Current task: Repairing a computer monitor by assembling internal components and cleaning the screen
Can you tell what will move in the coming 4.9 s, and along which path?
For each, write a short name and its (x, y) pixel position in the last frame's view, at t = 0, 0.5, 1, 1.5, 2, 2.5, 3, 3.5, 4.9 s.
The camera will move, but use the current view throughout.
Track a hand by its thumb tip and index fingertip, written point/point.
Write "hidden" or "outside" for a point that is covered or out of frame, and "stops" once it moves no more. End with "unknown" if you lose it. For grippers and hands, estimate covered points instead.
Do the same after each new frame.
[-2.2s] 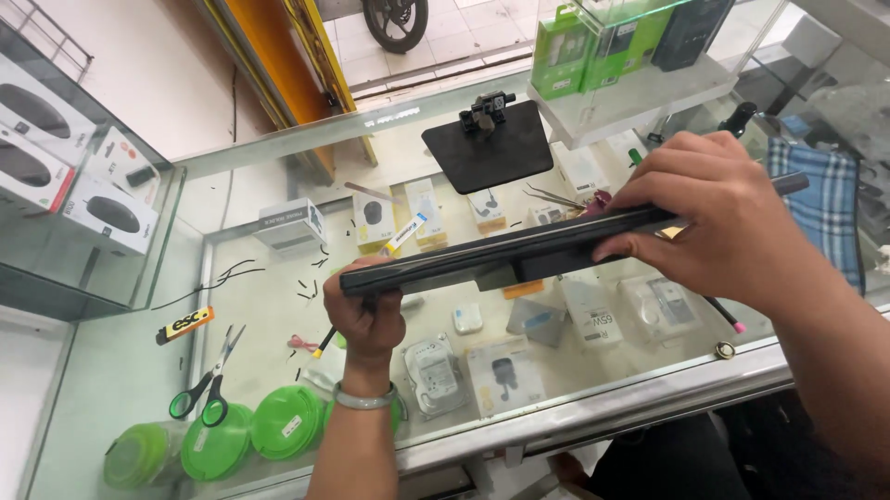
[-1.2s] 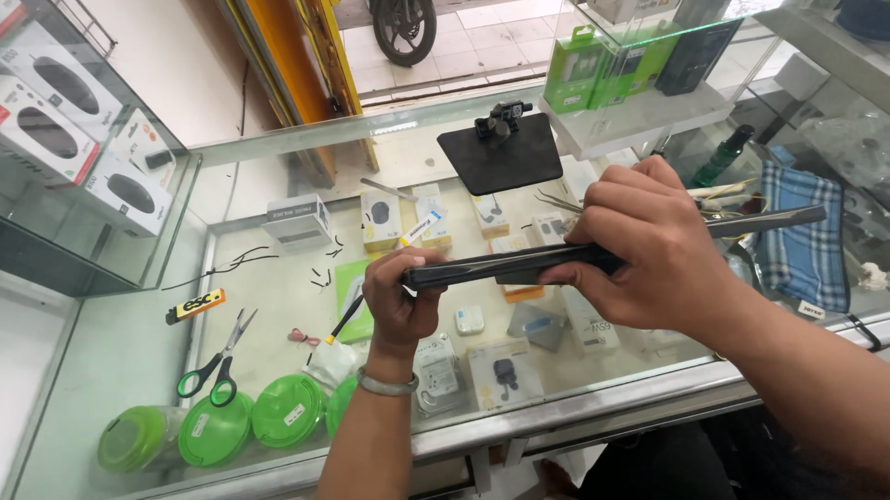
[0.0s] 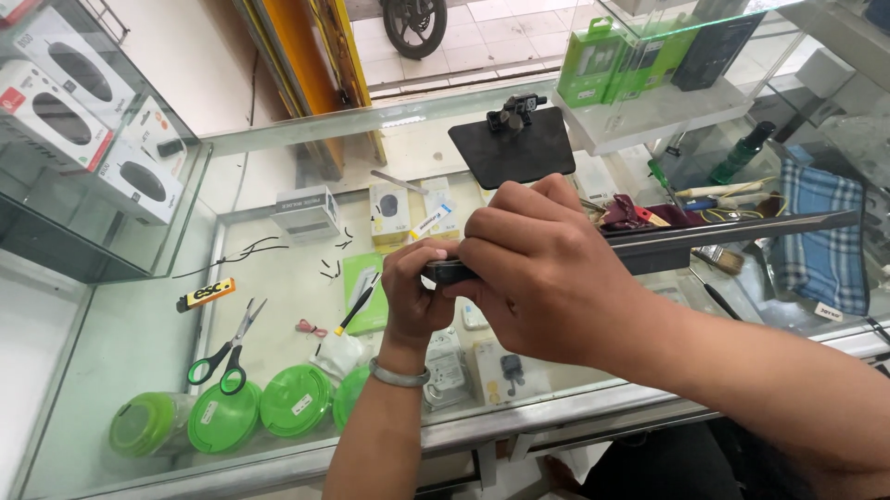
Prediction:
black LG monitor: (633, 250) (594, 228) (567, 224) (568, 192) (613, 227) (743, 238) (663, 259) (648, 252) (619, 252)
left hand: (456, 282)/(441, 257) (423, 255)/(399, 234) (404, 249)/(382, 241) (388, 236)/(364, 206) (448, 238)/(438, 244) (405, 279)/(380, 269) (532, 352)/(505, 316) (532, 348)/(510, 315) (485, 352)/(473, 314)
right hand: (458, 258)/(478, 270) (663, 212)/(680, 177) (669, 187)/(697, 146) (762, 149)/(774, 126) (732, 206)/(761, 190) (685, 278)/(678, 266) (691, 275)/(715, 224) (722, 253)/(725, 237) (737, 239)/(734, 199)

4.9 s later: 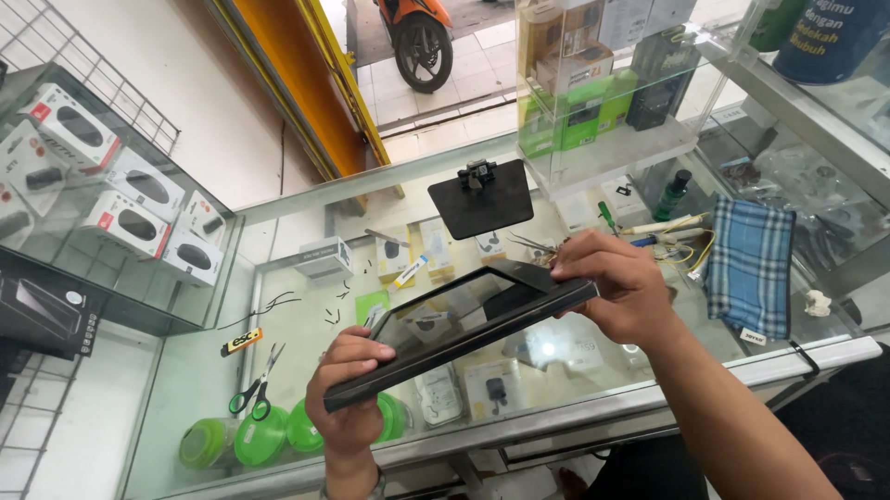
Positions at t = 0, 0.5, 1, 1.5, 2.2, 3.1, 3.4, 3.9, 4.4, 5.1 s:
black LG monitor: (466, 322) (445, 317) (469, 312) (479, 318) (476, 318) (481, 310) (485, 311) (482, 322) (491, 318) (481, 321)
left hand: (366, 396)/(373, 369) (442, 378)/(405, 312) (388, 388)/(369, 364) (374, 398)/(365, 370) (338, 381)/(337, 367) (474, 321)/(460, 301) (475, 322)/(461, 301) (528, 321)/(517, 290) (533, 315)/(517, 295) (562, 314)/(551, 288)
right hand: (555, 307)/(555, 277) (417, 355)/(415, 318) (434, 360)/(432, 324) (426, 360)/(440, 339) (494, 317)/(501, 291) (481, 314)/(494, 304) (533, 312)/(537, 280) (530, 310)/(537, 297) (583, 305)/(596, 279) (577, 306)/(594, 289)

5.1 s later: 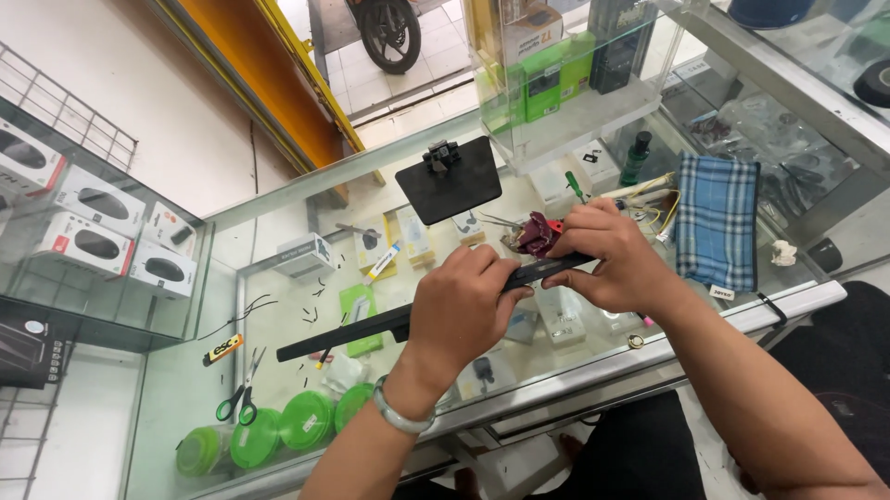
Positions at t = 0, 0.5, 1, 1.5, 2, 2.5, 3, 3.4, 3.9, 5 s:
black LG monitor: (445, 306) (440, 304) (441, 304) (453, 290) (466, 314) (449, 313) (427, 308) (427, 311) (479, 341) (478, 311)
left hand: (524, 291)/(512, 266) (525, 283)/(507, 267) (508, 296)/(486, 274) (448, 304)/(427, 274) (358, 346)/(369, 330) (337, 349)/(344, 342) (339, 346)/(329, 323) (341, 380)/(334, 353) (480, 430)/(473, 405) (335, 331)/(355, 336)
right hand: (538, 281)/(554, 263) (542, 276)/(549, 250) (560, 273)/(567, 251) (558, 278)/(560, 252) (490, 328)/(506, 291) (518, 325)/(550, 238) (544, 280)/(558, 261) (549, 254)/(525, 225) (615, 283)/(557, 282) (606, 274)/(585, 264)

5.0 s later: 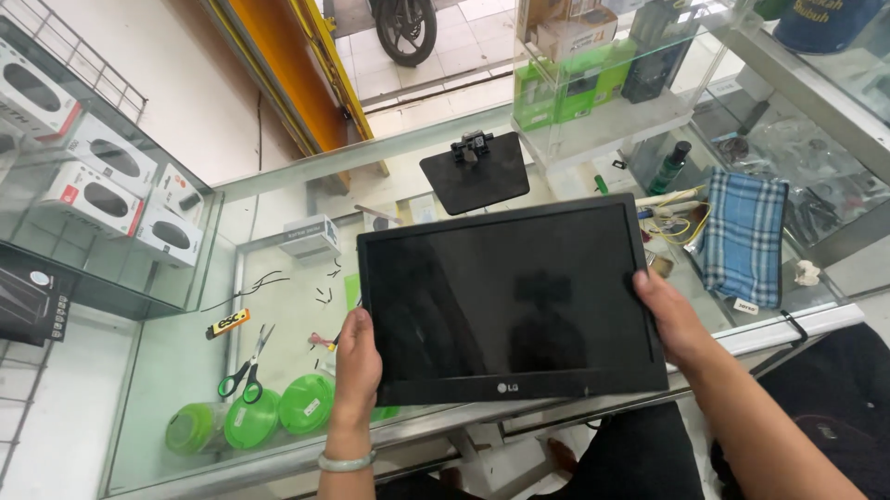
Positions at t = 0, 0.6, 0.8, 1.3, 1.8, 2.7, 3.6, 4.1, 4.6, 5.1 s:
black LG monitor: (508, 303) (468, 299) (468, 309) (458, 326) (451, 316) (452, 314) (452, 313) stops
maroon patterned cloth: (611, 230) (611, 230) (611, 230) (596, 230) (621, 185) (447, 264) (392, 316) (513, 320) (420, 381) (518, 308)
left hand: (359, 312)/(377, 319) (334, 324)/(348, 326) (343, 329)/(343, 321) (344, 354)/(355, 344) (342, 355)/(354, 352) (343, 350)/(350, 334) (325, 354)/(338, 335) (339, 356)/(351, 332) (320, 367)/(337, 334) (361, 358)/(352, 338)
right hand: (641, 276)/(616, 266) (584, 254)/(575, 242) (571, 260)/(565, 253) (577, 240)/(575, 232) (657, 166)/(658, 166) (404, 298)/(428, 264) (367, 381)/(370, 343) (498, 387)/(500, 333) (390, 474)/(399, 407) (500, 350)/(498, 315)

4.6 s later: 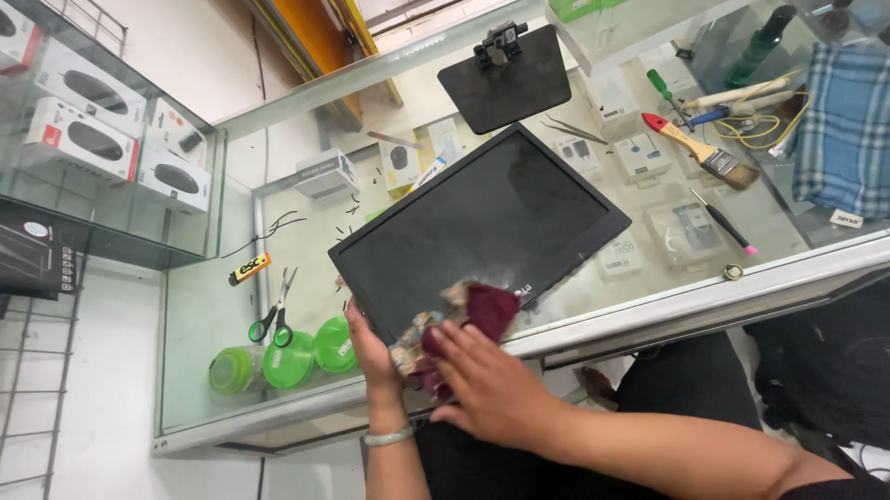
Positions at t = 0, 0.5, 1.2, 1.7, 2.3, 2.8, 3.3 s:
maroon patterned cloth: (456, 326) (571, 234) (535, 155) (381, 220) (415, 304) (490, 303) (448, 327)
left hand: (345, 312)/(360, 277) (388, 302)/(376, 281) (385, 303)/(366, 273) (380, 304)/(367, 276) (325, 315)/(371, 271) (384, 303)/(378, 274) (381, 300)/(375, 276)
right hand: (427, 418)/(432, 351) (540, 287)/(536, 249) (483, 184)/(506, 152) (343, 268)/(337, 238) (406, 376)/(391, 345) (485, 343)/(489, 340) (427, 367)/(430, 360)

